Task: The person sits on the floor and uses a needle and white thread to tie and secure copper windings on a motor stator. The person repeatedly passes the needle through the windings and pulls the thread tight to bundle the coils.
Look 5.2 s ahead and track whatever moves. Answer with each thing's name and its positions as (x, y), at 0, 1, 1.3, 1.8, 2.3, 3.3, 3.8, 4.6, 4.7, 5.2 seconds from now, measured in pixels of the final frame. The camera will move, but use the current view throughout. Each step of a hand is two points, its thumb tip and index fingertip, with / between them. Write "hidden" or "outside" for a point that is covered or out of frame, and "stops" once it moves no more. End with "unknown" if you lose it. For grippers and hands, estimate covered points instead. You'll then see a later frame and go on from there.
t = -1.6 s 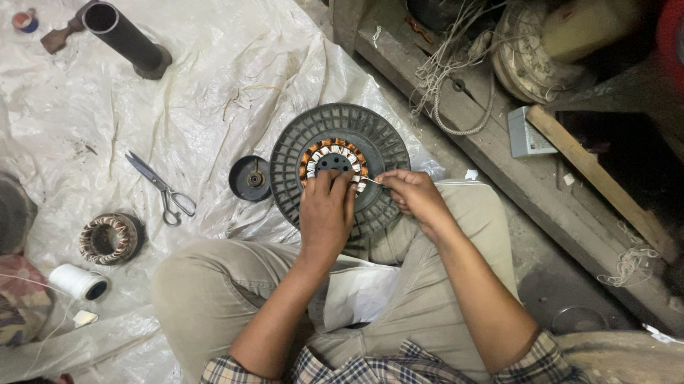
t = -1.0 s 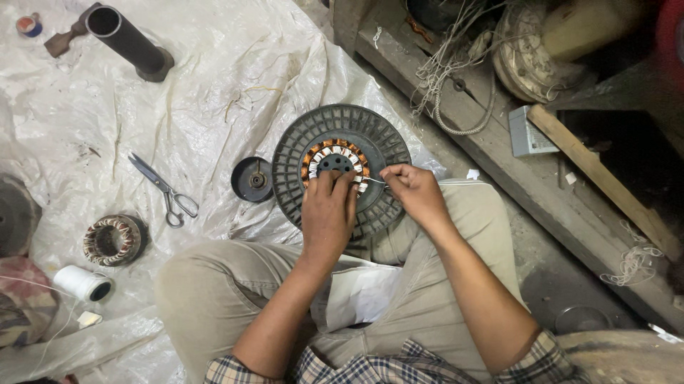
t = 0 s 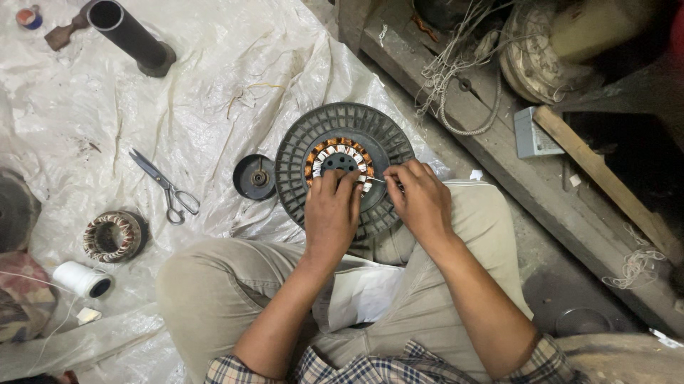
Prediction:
needle with white thread: (375, 179) (377, 183) (376, 181) (375, 182) (374, 182) (375, 182) (288, 181) (203, 202) (203, 198) (200, 204)
left hand: (360, 188)/(358, 173) (360, 189)/(358, 174) (360, 189)/(358, 174) (361, 190)/(359, 174) (360, 190)/(358, 173) (360, 178)/(357, 174) (130, 170)/(130, 168) (51, 221)/(42, 218) (53, 219)/(43, 214) (63, 211)/(49, 211)
right hand: (387, 179)/(389, 174) (387, 181)/(381, 184) (385, 177)/(385, 173) (384, 183)/(384, 174) (384, 181)/(383, 172) (382, 183)/(381, 162) (419, 184)/(411, 160) (335, 222)/(332, 180) (325, 233)/(319, 189) (305, 225)/(294, 181)

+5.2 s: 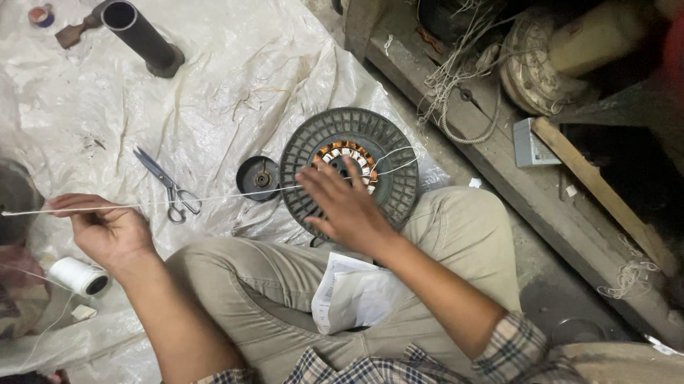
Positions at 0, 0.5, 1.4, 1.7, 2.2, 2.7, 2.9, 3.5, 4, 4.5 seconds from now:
needle with white thread: (203, 198) (303, 260) (406, 178) (436, 185) (429, 181) (391, 189) (351, 196) (367, 175) (387, 174) (383, 179)
left hand: (69, 200)/(55, 200) (83, 198)/(76, 191) (206, 169)/(208, 168) (213, 170)/(216, 167) (237, 170)/(244, 165) (306, 184)/(305, 177) (346, 202)/(347, 193) (327, 179)/(322, 176) (317, 167)/(311, 164) (332, 183)/(328, 178)
right hand: (306, 220)/(297, 176) (513, 351)/(496, 325) (521, 163)/(523, 158) (517, 169)/(520, 159) (512, 172)/(518, 168) (430, 174)/(449, 165) (357, 208)/(356, 178) (370, 175)/(367, 169) (404, 164)/(405, 155) (402, 168)/(403, 159)

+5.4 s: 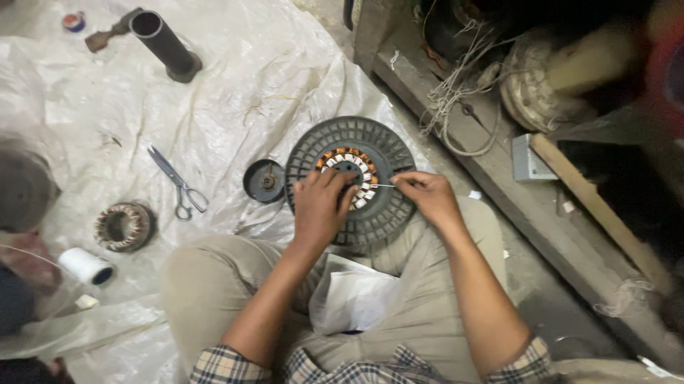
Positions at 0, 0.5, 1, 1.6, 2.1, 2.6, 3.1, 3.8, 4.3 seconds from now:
needle with white thread: (383, 186) (388, 189) (422, 194) (441, 164) (384, 177) (351, 185) (359, 184) (394, 184) (396, 179)
left hand: (358, 189)/(355, 179) (329, 177)/(331, 174) (121, 221)/(123, 221) (275, 152)/(279, 152) (321, 171)/(321, 168) (343, 191)/(342, 183) (348, 191)/(345, 184) (371, 180)/(366, 167) (377, 183)/(375, 178)
right hand: (398, 182)/(397, 179) (386, 193)/(384, 180) (495, 190)/(474, 200) (556, 158)/(543, 161) (417, 169)/(426, 157) (360, 195)/(358, 175) (366, 192)/(366, 185) (415, 165)/(418, 160) (408, 168)/(412, 164)

